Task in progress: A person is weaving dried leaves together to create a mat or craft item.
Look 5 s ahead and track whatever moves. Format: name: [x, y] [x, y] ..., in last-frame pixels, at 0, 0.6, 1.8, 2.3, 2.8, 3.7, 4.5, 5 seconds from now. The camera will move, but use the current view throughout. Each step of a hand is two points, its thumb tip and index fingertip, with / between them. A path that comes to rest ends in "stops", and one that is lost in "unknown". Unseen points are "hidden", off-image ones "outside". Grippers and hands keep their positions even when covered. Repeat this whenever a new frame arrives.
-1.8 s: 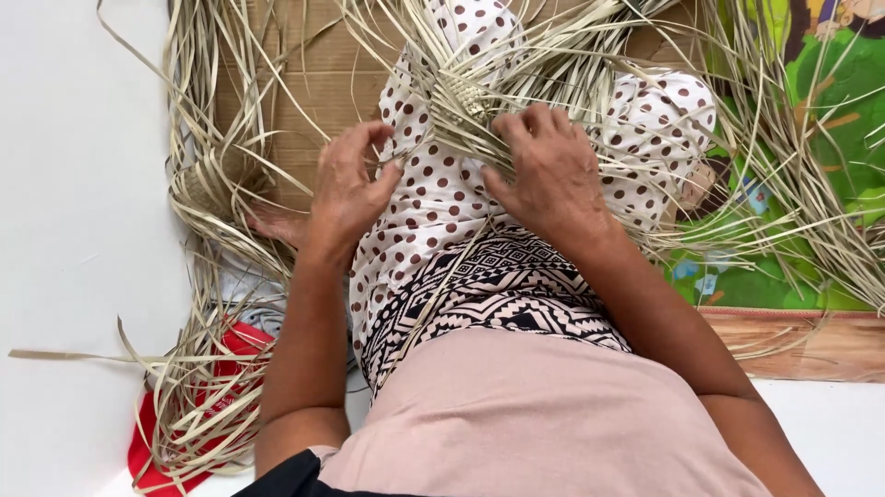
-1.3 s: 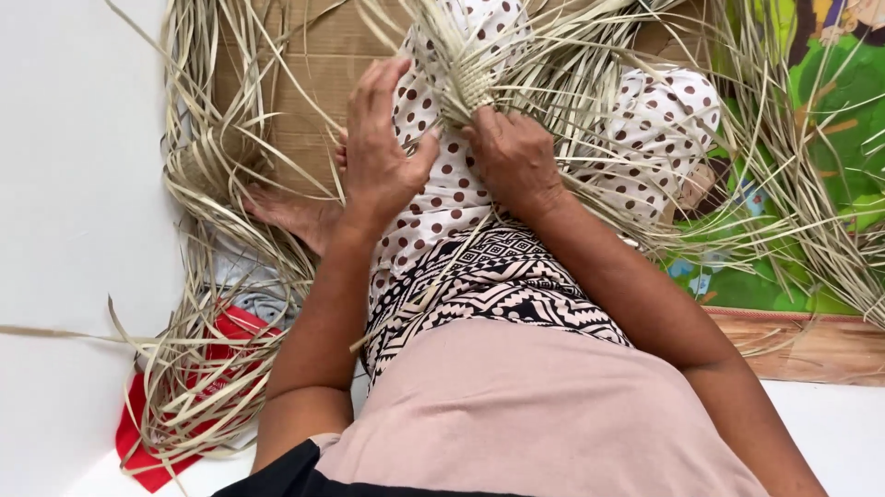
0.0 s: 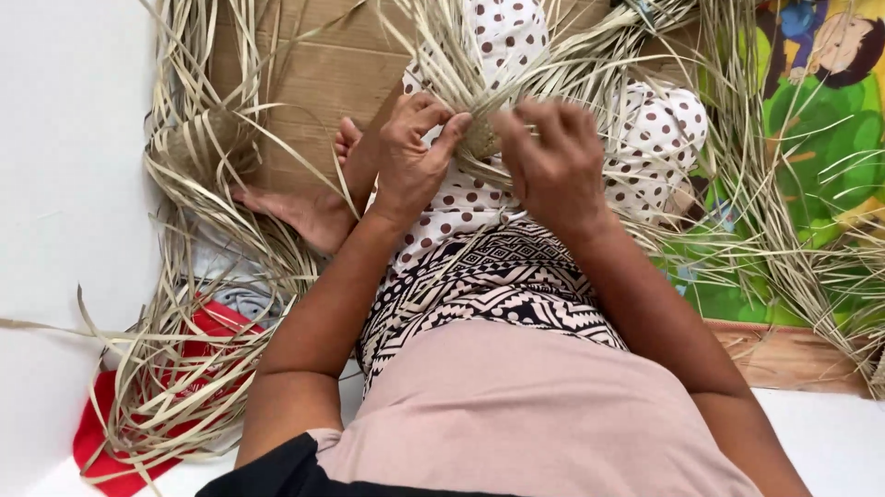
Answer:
partly woven dried-leaf basket with long loose strands: [477, 124] [474, 124] [488, 94] [486, 112] [492, 109] [495, 113] [496, 106] [502, 120]
left hand: [468, 120]/[462, 125] [458, 111]/[458, 119] [466, 96]/[462, 109] [467, 106]/[470, 117] [467, 91]/[471, 105] [486, 102]/[483, 107] [475, 81]/[478, 89] [501, 100]/[465, 143]
right hand: [493, 126]/[500, 114] [478, 103]/[479, 89] [479, 154]/[479, 145] [486, 83]/[498, 95] [491, 138]/[488, 139] [507, 75]/[513, 79] [493, 148]/[494, 148] [487, 147]/[491, 152]

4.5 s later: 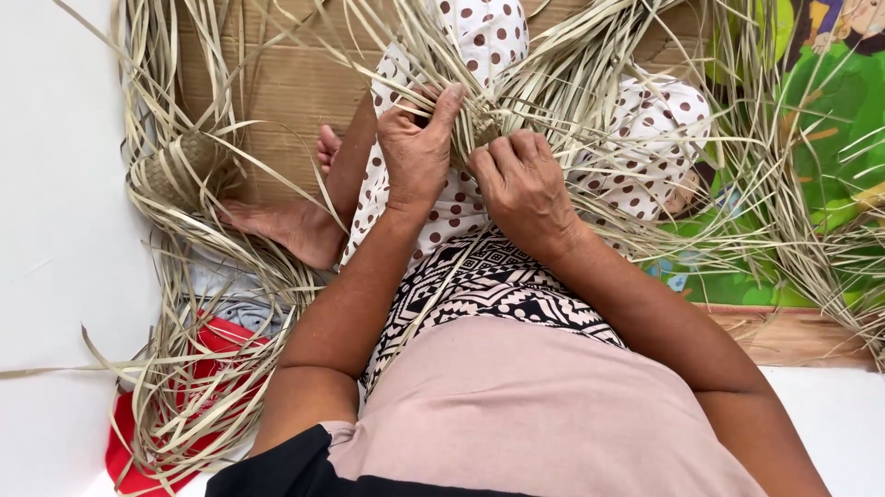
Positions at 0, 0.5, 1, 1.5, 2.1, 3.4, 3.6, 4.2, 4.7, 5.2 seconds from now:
partly woven dried-leaf basket with long loose strands: [478, 113] [487, 126] [471, 85] [481, 99] [480, 98] [488, 110] [491, 104] [488, 103] [496, 109] [497, 108]
left hand: [455, 90]/[459, 98] [482, 108]/[450, 153] [454, 89]/[448, 79] [480, 110]/[472, 97] [467, 75]/[470, 71] [467, 87]/[474, 95] [470, 88]/[472, 109] [469, 91]/[468, 87] [484, 99]/[477, 87] [477, 97]/[479, 104]
right hand: [479, 155]/[480, 156] [474, 153]/[479, 159] [593, 217]/[579, 200] [495, 73]/[500, 65] [498, 113]/[500, 111] [499, 97]/[517, 102] [496, 116]/[508, 126] [504, 120]/[511, 122] [535, 89]/[537, 91] [537, 74]/[538, 79]

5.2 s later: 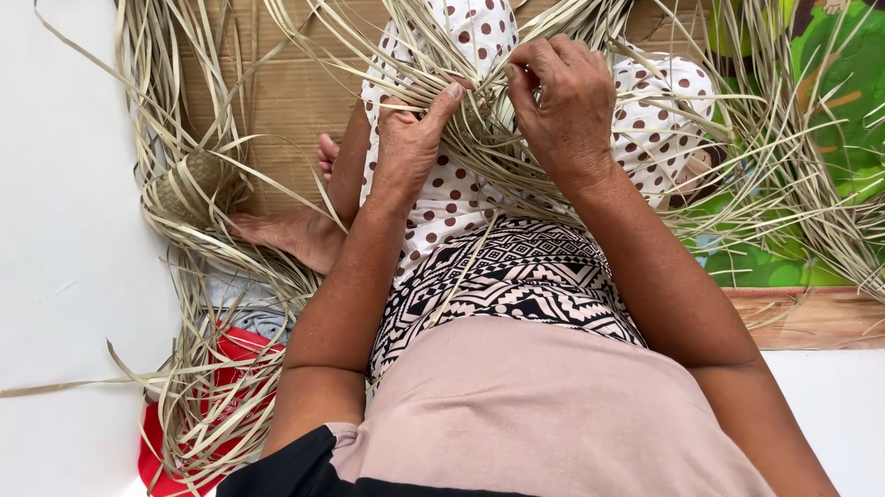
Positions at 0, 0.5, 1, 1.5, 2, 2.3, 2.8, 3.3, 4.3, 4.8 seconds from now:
left hand: [455, 94]/[459, 100] [450, 89]/[446, 99] [451, 90]/[451, 105] [454, 83]/[455, 89] [461, 94]/[457, 88] [465, 95]/[461, 88] [463, 94]/[460, 94] [463, 95]/[465, 96] [442, 81]/[427, 134] [459, 94]/[439, 130]
right hand: [515, 63]/[516, 68] [505, 73]/[514, 81] [514, 38]/[518, 40] [484, 155]/[484, 151] [484, 78]/[505, 94] [476, 151]/[474, 132] [487, 137]/[489, 132] [484, 148]/[479, 140] [543, 66]/[551, 73] [541, 15]/[567, 32]

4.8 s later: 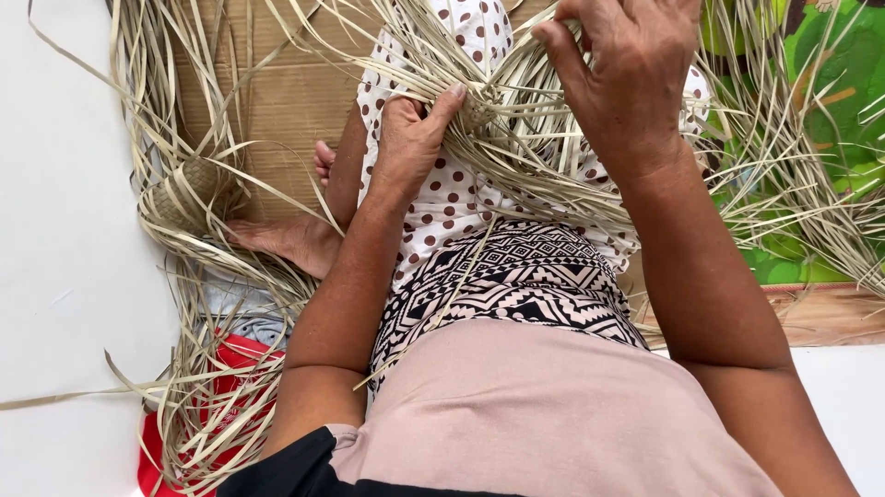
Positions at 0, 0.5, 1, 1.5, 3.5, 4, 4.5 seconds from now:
partly woven dried-leaf basket with long loose strands: [476, 108] [476, 106] [479, 113] [482, 113] [484, 100] [487, 103] [494, 111]
left hand: [456, 93]/[437, 130] [461, 95]/[452, 121] [466, 105]/[463, 95] [464, 103]/[458, 116] [473, 81]/[460, 108] [465, 69]/[441, 101] [485, 105]/[471, 119]
right hand: [537, 12]/[563, 29] [523, 33]/[542, 30] [479, 146]/[479, 138] [515, 108]/[508, 104] outside/[853, 6] [568, 30]/[577, 29] [546, 102]/[539, 122]

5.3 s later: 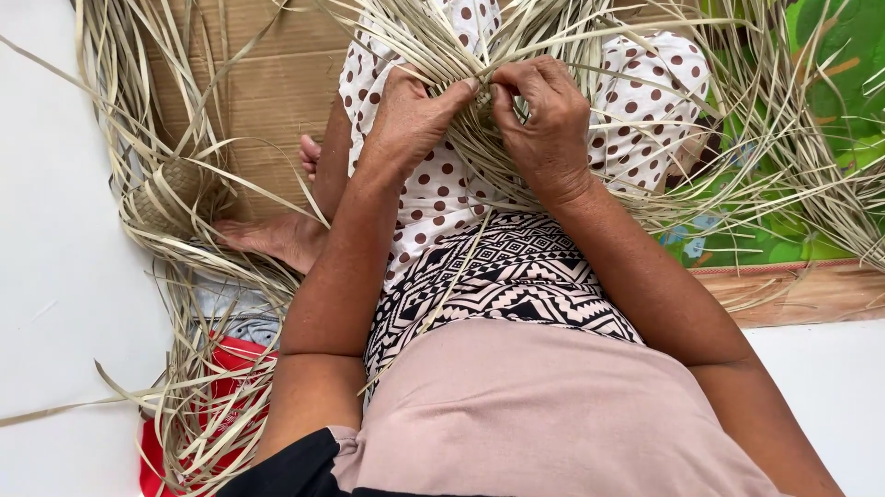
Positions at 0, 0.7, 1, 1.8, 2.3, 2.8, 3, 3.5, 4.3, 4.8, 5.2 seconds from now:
left hand: [471, 89]/[452, 105] [466, 63]/[463, 79] [462, 63]/[459, 76] [465, 69]/[431, 68] [463, 66]/[436, 72] [470, 70]/[462, 82] [463, 65]/[455, 78] [466, 88]/[464, 95] [465, 91]/[464, 84] [468, 94]/[461, 72] [467, 94]/[455, 71]
right hand: [501, 83]/[498, 77] [500, 79]/[498, 71] [499, 82]/[497, 87] [498, 81]/[499, 77] [494, 87]/[497, 80] [510, 92]/[511, 81] [508, 90]/[500, 88] [480, 132]/[476, 124] [502, 99]/[511, 88] [501, 73]/[499, 64] [500, 100]/[501, 103]

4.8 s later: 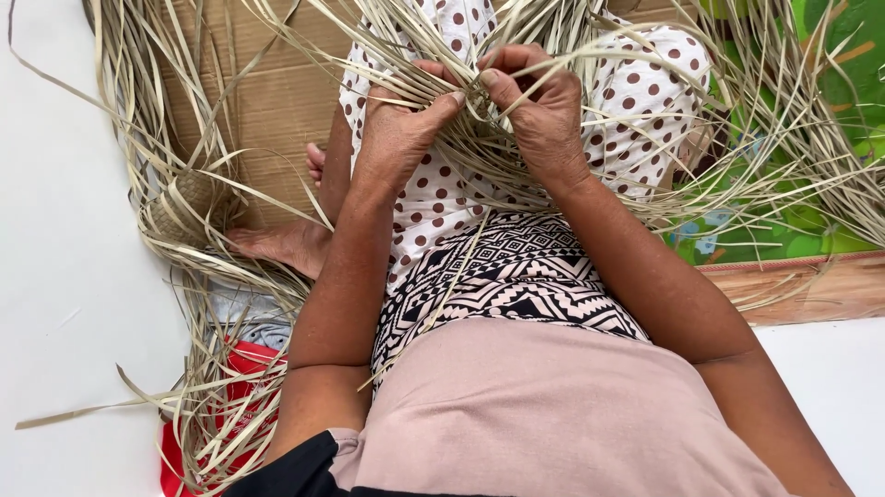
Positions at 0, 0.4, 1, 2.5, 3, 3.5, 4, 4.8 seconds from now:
left hand: [457, 101]/[450, 80] [457, 101]/[444, 80] [465, 108]/[460, 102] [453, 89]/[450, 84] [474, 110]/[458, 105] [462, 89]/[453, 119] [469, 106]/[438, 98] [458, 104]/[462, 89]
right hand: [487, 79]/[485, 70] [487, 106]/[490, 108] [467, 170]/[465, 161] [479, 168]/[482, 159] outside [498, 90]/[495, 86] [501, 85]/[490, 82] [482, 164]/[477, 147]

